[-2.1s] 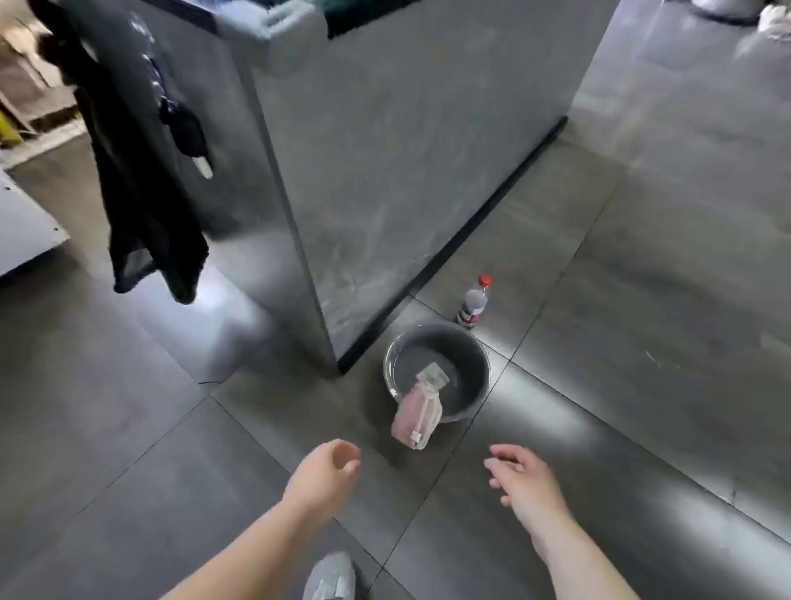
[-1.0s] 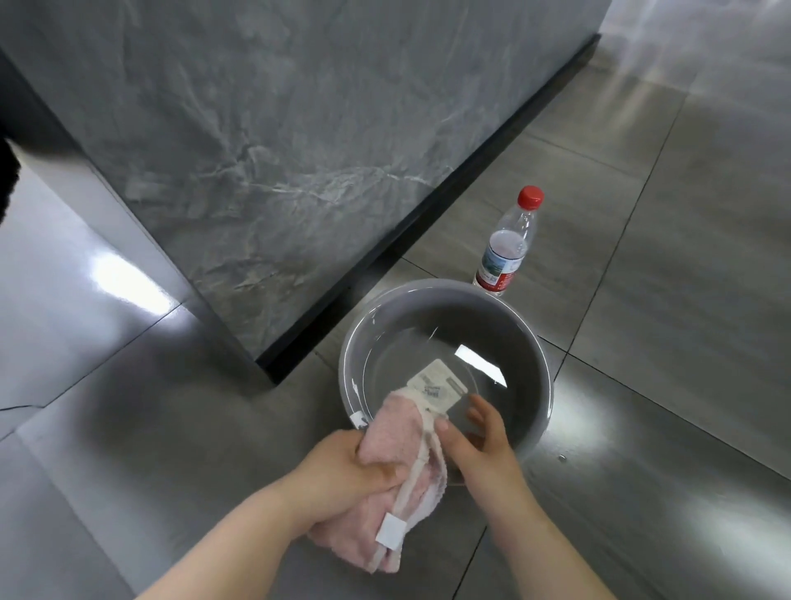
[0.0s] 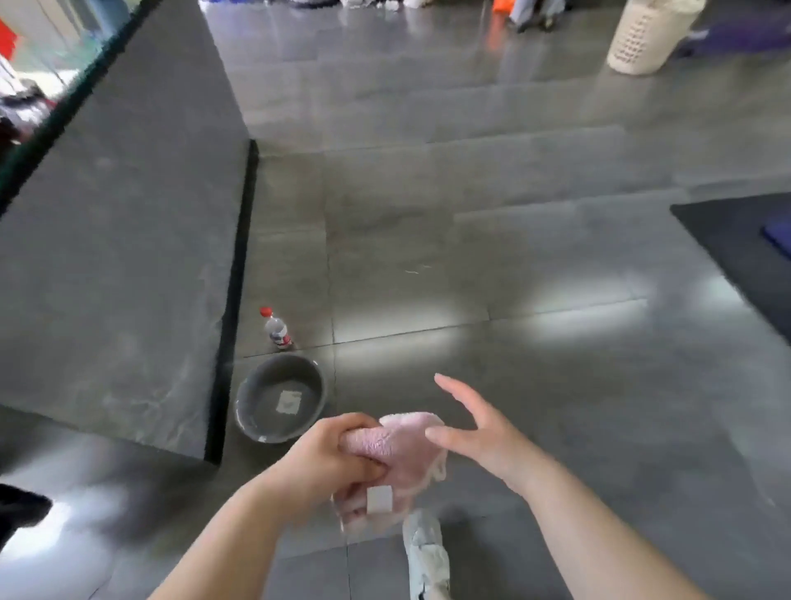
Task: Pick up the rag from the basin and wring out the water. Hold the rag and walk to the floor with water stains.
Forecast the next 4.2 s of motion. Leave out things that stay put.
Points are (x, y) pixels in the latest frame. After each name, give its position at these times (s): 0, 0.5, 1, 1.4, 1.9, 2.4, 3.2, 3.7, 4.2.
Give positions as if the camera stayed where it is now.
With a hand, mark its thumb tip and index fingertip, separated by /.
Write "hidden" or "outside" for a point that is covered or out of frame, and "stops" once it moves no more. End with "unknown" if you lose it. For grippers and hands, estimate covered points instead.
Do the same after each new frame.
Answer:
pink rag with white trim: (393, 468) outside hidden outside outside outside outside outside outside
left hand: (380, 481)/(389, 450) outside outside outside outside outside outside outside outside
right hand: (414, 434)/(420, 375) outside unknown

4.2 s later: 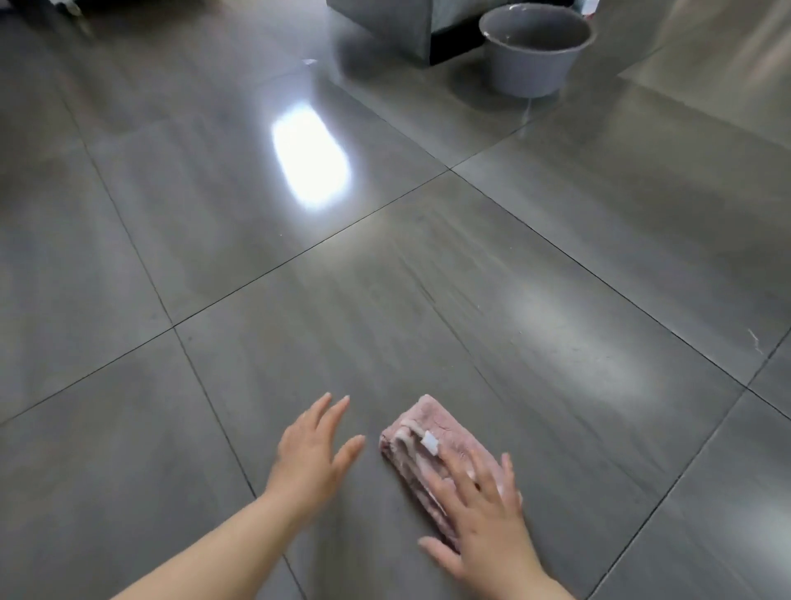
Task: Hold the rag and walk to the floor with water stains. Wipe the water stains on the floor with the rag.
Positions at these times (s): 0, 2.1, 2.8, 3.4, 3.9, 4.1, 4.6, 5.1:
pink rag with white trim: (442, 464) (291, 270) (309, 231) (509, 321) (461, 408) (664, 466) (309, 552) (384, 582)
left hand: (369, 423)/(344, 383) (226, 420)/(219, 413) (220, 427)/(201, 394) (225, 425)/(223, 425) (235, 449)/(220, 413) (244, 462)/(226, 427) (236, 467)/(224, 427) (240, 470)/(225, 429)
right hand: (420, 543)/(416, 459) (265, 278)/(275, 256) (289, 246)/(287, 222) (477, 319)/(500, 314) (461, 454)/(462, 422) (628, 489)/(657, 462) (315, 588)/(313, 573) outside/(354, 557)

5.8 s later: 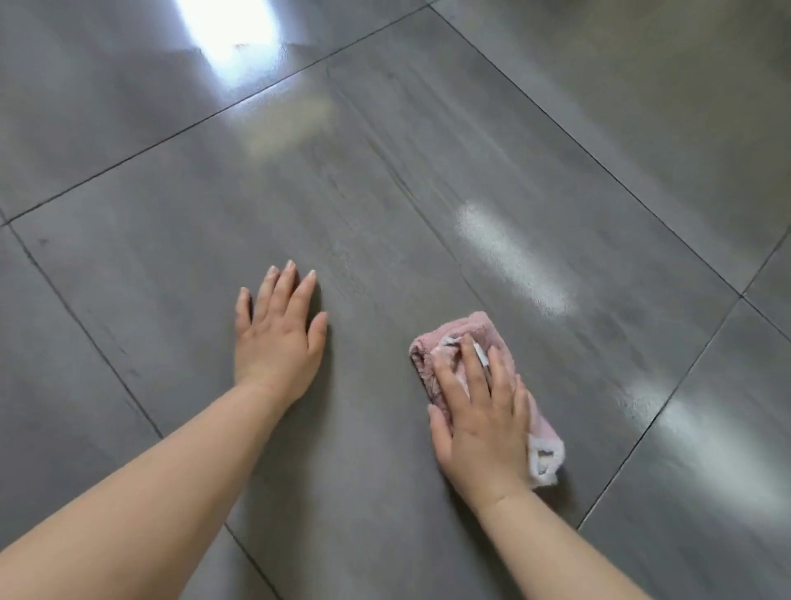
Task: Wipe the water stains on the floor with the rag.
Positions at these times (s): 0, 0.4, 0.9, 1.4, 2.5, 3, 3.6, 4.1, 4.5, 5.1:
pink rag with white trim: (480, 390) (616, 323) (635, 295) (393, 339) (393, 177) (161, 195) (186, 366) (336, 436) (525, 357) (518, 362)
left hand: (324, 302)/(306, 259) (330, 308)/(309, 272) (325, 314)/(304, 292) (227, 328)/(222, 296) outside (5, 432)/outside outside (12, 420)/outside (210, 418)/(190, 376) (344, 378)/(317, 355)
right hand: (430, 407)/(434, 353) (583, 300)/(603, 280) (605, 279)/(603, 274) (377, 387)/(354, 337) (371, 184)/(405, 165) (132, 224)/(150, 211) (181, 410)/(160, 386) (317, 496)/(301, 440) (504, 395)/(491, 342) (497, 397)/(492, 353)

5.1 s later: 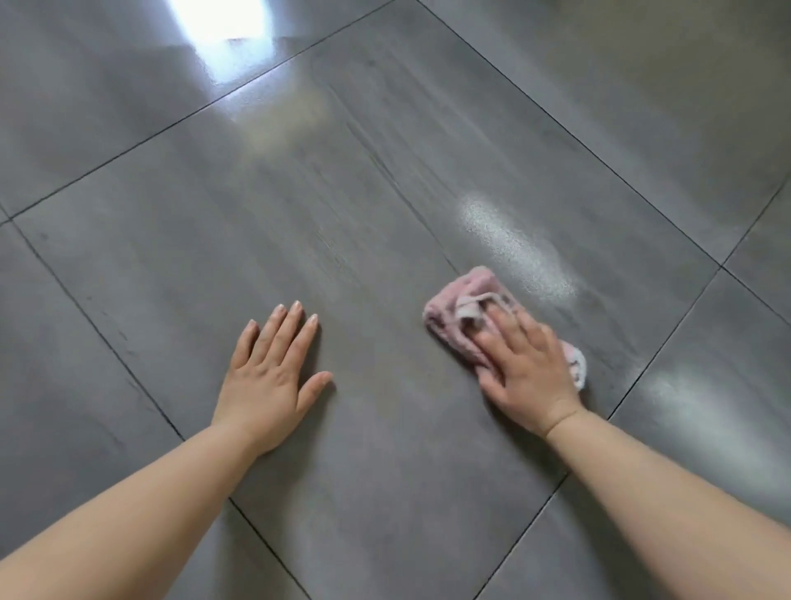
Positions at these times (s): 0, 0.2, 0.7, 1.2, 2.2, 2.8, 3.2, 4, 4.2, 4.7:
pink rag with white trim: (497, 334) (602, 323) (612, 308) (516, 307) outside outside (779, 178) (698, 143) outside (680, 117)
left hand: (330, 353)/(307, 334) (326, 351)/(305, 327) (316, 345)/(303, 320) (321, 342)/(305, 328) (737, 154)/(726, 165) (692, 167)/(664, 147) (673, 157)/(637, 159) (648, 177)/(632, 158) (661, 166)/(635, 156) (647, 176)/(635, 153)
right hand: (478, 367)/(472, 327) (565, 322)/(587, 299) (578, 308)/(593, 274) (494, 351)/(491, 314) outside outside (768, 167)/(771, 149) (693, 148)/(660, 145) outside (667, 128)/(656, 98)

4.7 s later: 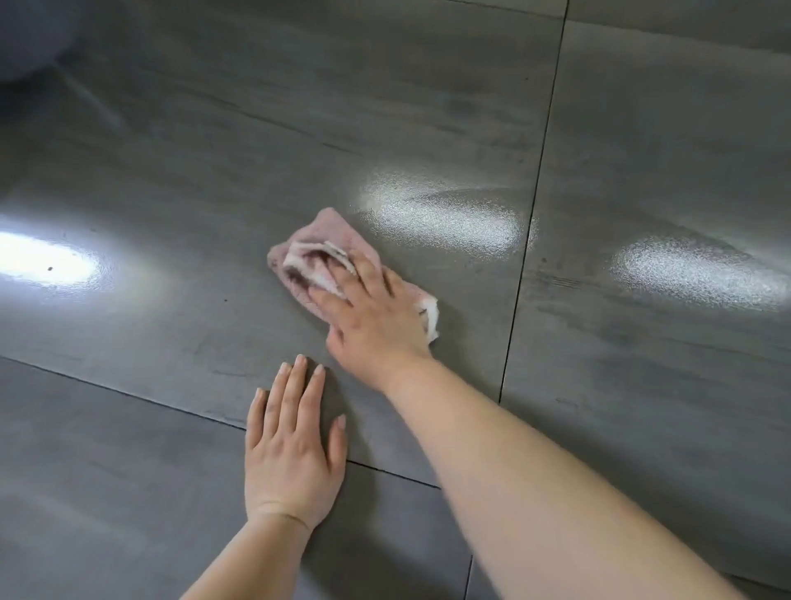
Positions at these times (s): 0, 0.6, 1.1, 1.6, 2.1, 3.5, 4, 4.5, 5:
pink rag with white trim: (349, 280) (436, 238) (734, 286) (533, 400) (465, 431) (549, 468) hidden outside outside
left hand: (335, 412)/(316, 366) (334, 394)/(318, 367) (336, 409)/(315, 365) (337, 413)/(316, 371) (341, 417)/(320, 374) (348, 411)/(324, 363) (686, 298)/(643, 296) (777, 293)/(754, 245) outside/(699, 262)
right hand: (334, 315)/(305, 272) (408, 265)/(398, 187) (694, 312)/(708, 257) (533, 448)/(508, 397) (437, 487)/(432, 416) (567, 513)/(537, 473) unknown

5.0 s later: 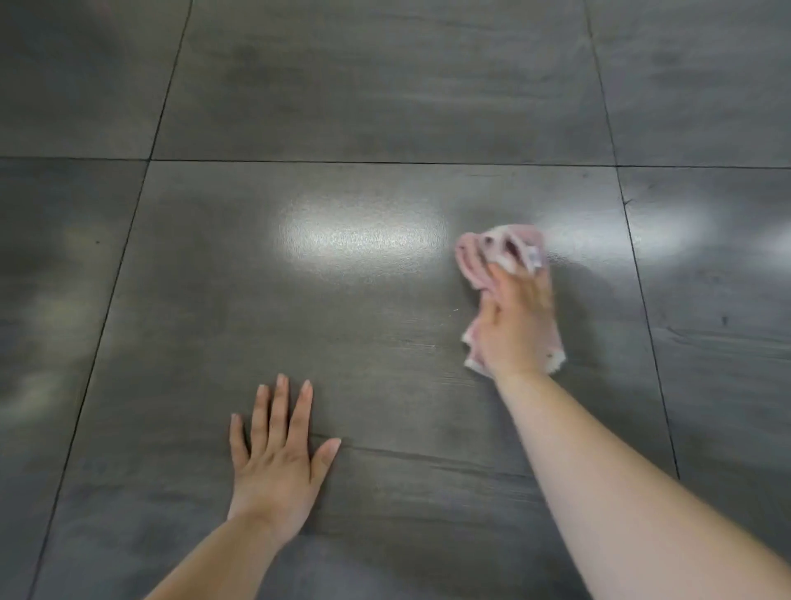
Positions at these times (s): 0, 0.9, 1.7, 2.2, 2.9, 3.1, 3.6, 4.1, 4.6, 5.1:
pink rag with white trim: (509, 292) (419, 359) (540, 441) (478, 364) (302, 243) (328, 227) (354, 278) (613, 430) (555, 464) (369, 456)
left hand: (333, 412)/(304, 394) (324, 459)/(291, 371) (319, 438)/(301, 377) (233, 429)/(195, 369) (202, 400)/(192, 381) (202, 397)/(193, 381) (217, 415)/(194, 382) (219, 407)/(182, 363) (253, 495)/(208, 412) (257, 483)/(208, 407)
right hand: (488, 287)/(485, 246) (393, 375)/(371, 328) (541, 495)/(522, 448) (434, 380)/(453, 323) (275, 265)/(267, 209) (328, 259)/(328, 239) (326, 307)/(327, 250) (560, 440)/(584, 397) (532, 518)/(521, 443) (335, 527)/(342, 452)

